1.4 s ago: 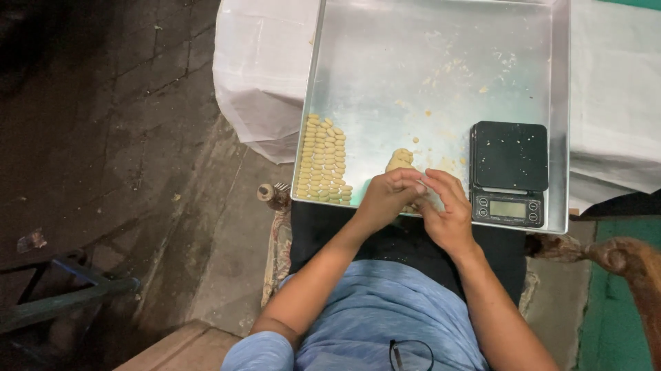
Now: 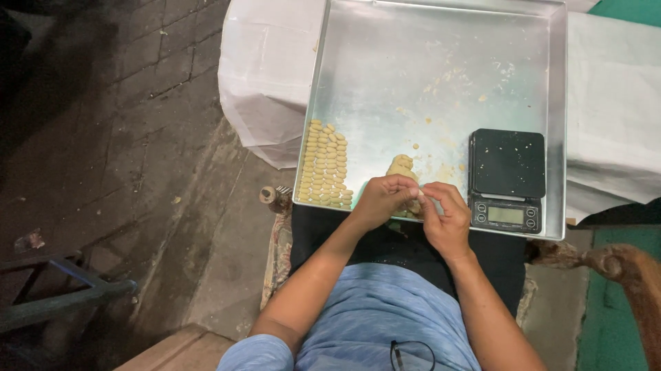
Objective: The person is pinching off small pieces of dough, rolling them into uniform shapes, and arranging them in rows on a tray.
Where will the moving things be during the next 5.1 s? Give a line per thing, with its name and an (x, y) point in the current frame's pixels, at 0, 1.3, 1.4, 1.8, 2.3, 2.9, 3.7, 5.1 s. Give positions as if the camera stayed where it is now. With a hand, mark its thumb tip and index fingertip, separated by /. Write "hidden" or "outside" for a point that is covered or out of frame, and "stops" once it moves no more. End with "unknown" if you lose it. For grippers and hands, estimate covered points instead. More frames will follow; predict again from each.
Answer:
left hand: (419, 190)/(418, 187) (374, 171)/(391, 145) (367, 167)/(390, 146) (391, 165)/(403, 163) (422, 180)/(426, 180) (431, 201)/(434, 180) (431, 200)/(433, 184) (426, 203)/(429, 185)
right hand: (421, 195)/(421, 190) (389, 230)/(397, 191) (393, 228)/(393, 201) (416, 202)/(417, 194) (423, 197)/(422, 190) (427, 201)/(436, 186) (427, 199)/(434, 187) (423, 204)/(419, 191)

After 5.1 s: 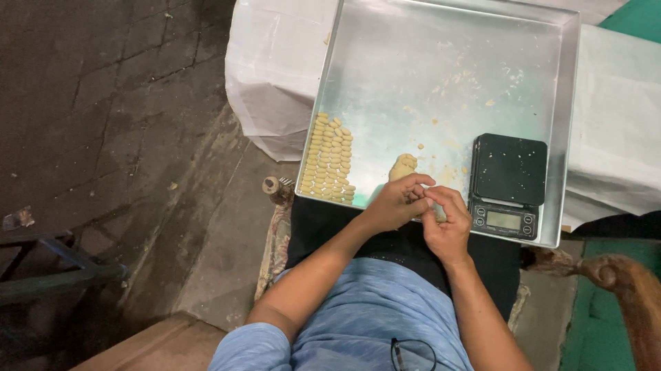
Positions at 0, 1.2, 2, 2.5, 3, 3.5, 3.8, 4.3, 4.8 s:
small oval dough piece: (428, 196) (427, 197) (426, 196) (426, 196) (427, 197) (428, 196) (425, 194) (422, 196) (414, 176)
left hand: (430, 203)/(434, 185) (428, 202)/(434, 188) (428, 202)/(434, 188) (428, 202)/(434, 188) (432, 205)/(434, 186) (431, 198)/(432, 184) (425, 193)/(430, 184) (426, 197)/(428, 183) (423, 225)/(421, 225)
right hand: (426, 204)/(424, 191) (423, 202)/(424, 192) (423, 201)/(424, 192) (423, 201)/(424, 192) (422, 200)/(426, 195) (427, 198)/(429, 194) (426, 197)/(430, 192) (424, 197)/(428, 192) (418, 179)/(420, 174)

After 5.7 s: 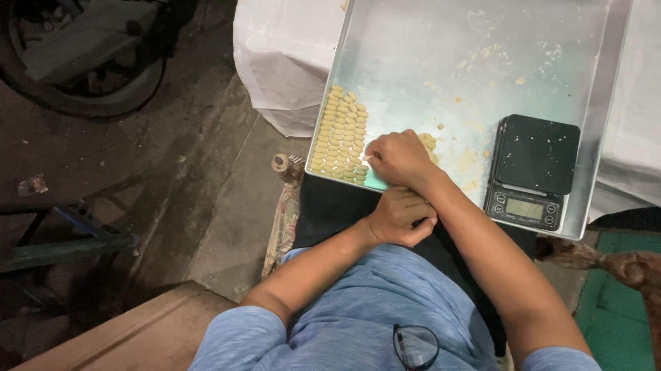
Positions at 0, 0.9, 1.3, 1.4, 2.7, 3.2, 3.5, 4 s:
small dough piece: hidden (432, 188) (429, 190) (429, 190) (449, 176) (452, 173) (447, 177) (446, 177)
left hand: (436, 216)/(432, 221) (381, 167)/(375, 163) (369, 161)/(373, 163) (366, 161)/(371, 163) (443, 177)/(446, 165) (434, 178)/(440, 168) (445, 176)/(448, 170) (447, 177)/(450, 173)
right hand: (372, 161)/(376, 163) (434, 186)/(436, 178) (430, 194)/(431, 188) (431, 193)/(432, 187) (447, 176)/(452, 165) (455, 171)/(449, 166) (444, 179)/(447, 169) (441, 176)/(446, 173)

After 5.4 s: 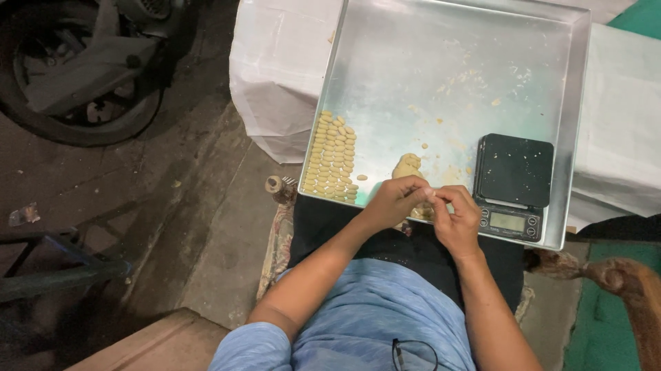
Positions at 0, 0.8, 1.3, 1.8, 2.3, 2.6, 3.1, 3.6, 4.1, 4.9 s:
left hand: (431, 190)/(432, 192) (430, 194)/(434, 195) (429, 193)/(432, 196) (426, 189)/(429, 199) (429, 194)/(440, 192) (426, 196)/(433, 177) (430, 193)/(432, 186) stops

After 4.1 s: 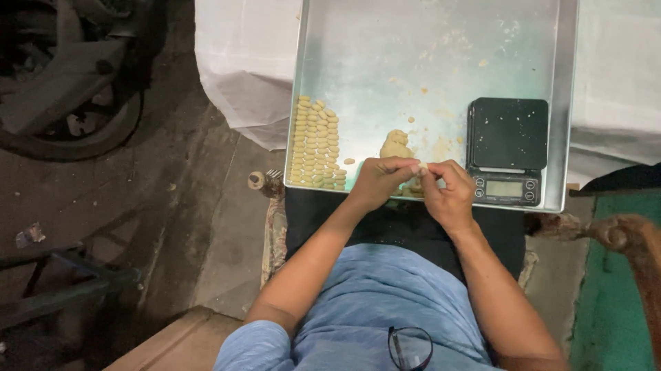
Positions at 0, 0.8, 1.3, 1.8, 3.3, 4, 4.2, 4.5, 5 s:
left hand: (418, 167)/(420, 161) (419, 171)/(418, 163) (419, 172)/(417, 163) (416, 173)/(419, 167) (410, 166)/(416, 168) (411, 168)/(419, 169) (412, 170)/(420, 174) (416, 171)/(419, 180) (416, 168)/(419, 170)

